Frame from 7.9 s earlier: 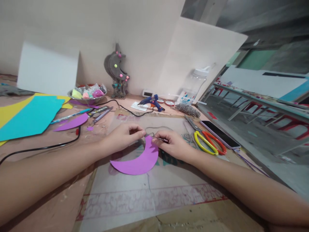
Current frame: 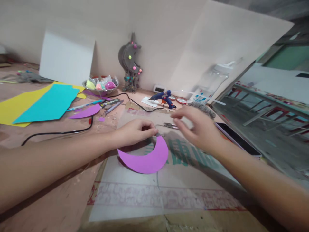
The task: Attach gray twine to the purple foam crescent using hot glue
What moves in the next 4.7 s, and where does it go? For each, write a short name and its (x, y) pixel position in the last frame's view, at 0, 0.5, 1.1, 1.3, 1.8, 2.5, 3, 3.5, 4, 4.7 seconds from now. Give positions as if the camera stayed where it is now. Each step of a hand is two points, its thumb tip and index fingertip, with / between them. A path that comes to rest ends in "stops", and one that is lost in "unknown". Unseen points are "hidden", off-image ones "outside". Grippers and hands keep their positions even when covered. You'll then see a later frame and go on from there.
large purple foam crescent: (150, 163) (150, 166) (150, 166) (149, 166) (149, 166) (149, 166) (150, 166) (150, 164) (150, 167) (148, 171)
small dark thread snips: (173, 126) (170, 124) (171, 123) (178, 127) (199, 133) (186, 135) (174, 138) (174, 139) (174, 141) (174, 142)
gray twine strand: (159, 131) (160, 130) (163, 130) (163, 128) (172, 137) (172, 138) (160, 135) (161, 134) (159, 135) (159, 138)
right hand: (173, 123)/(168, 118) (172, 126)/(168, 124) (171, 125)/(165, 121) (175, 129)/(174, 125) (199, 135)/(193, 132) (227, 122)/(240, 124) (162, 137)/(162, 139) (161, 140)/(165, 148) (161, 141)/(167, 150) (162, 143)/(163, 146)

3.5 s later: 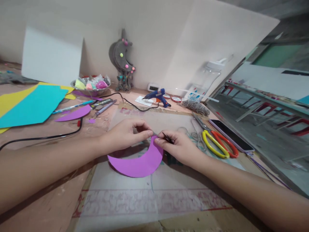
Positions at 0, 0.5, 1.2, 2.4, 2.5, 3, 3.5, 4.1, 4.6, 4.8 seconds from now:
large purple foam crescent: (143, 166) (143, 169) (141, 174) stops
small dark thread snips: (168, 138) (168, 140) (167, 142) (163, 136) (162, 138) stops
gray twine strand: (154, 134) (152, 135) (152, 138) (153, 140) stops
left hand: (152, 133)/(151, 136) (151, 132)/(148, 139) (152, 136)/(148, 142) stops
right hand: (154, 140)/(159, 148) (154, 141)/(161, 150) (155, 143)/(156, 146) (164, 139)/(161, 135) stops

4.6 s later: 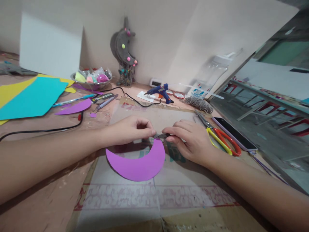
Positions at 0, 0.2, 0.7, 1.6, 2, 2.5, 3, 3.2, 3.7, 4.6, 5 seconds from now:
large purple foam crescent: (142, 169) (142, 169) (142, 169) (144, 163) (143, 165) (139, 160) (141, 164) (141, 165) (139, 165) (137, 164) (137, 164)
small dark thread snips: (164, 135) (164, 135) (170, 131) (172, 137) (173, 138) (173, 127) (165, 132) stops
gray twine strand: (156, 137) (156, 136) (157, 136) (158, 131) (156, 131) (157, 133) (157, 134) stops
left hand: (156, 134)/(152, 138) (156, 133)/(152, 139) (157, 133)/(152, 138) (157, 133)/(159, 131) (157, 127)/(153, 134) (158, 127)/(152, 134) (158, 130)/(153, 136) stops
right hand: (167, 137)/(163, 132) (167, 137)/(163, 132) (168, 135)/(166, 130) (159, 138)/(164, 146) (159, 140)/(162, 147) (174, 130)/(167, 123) (168, 134)/(162, 128) stops

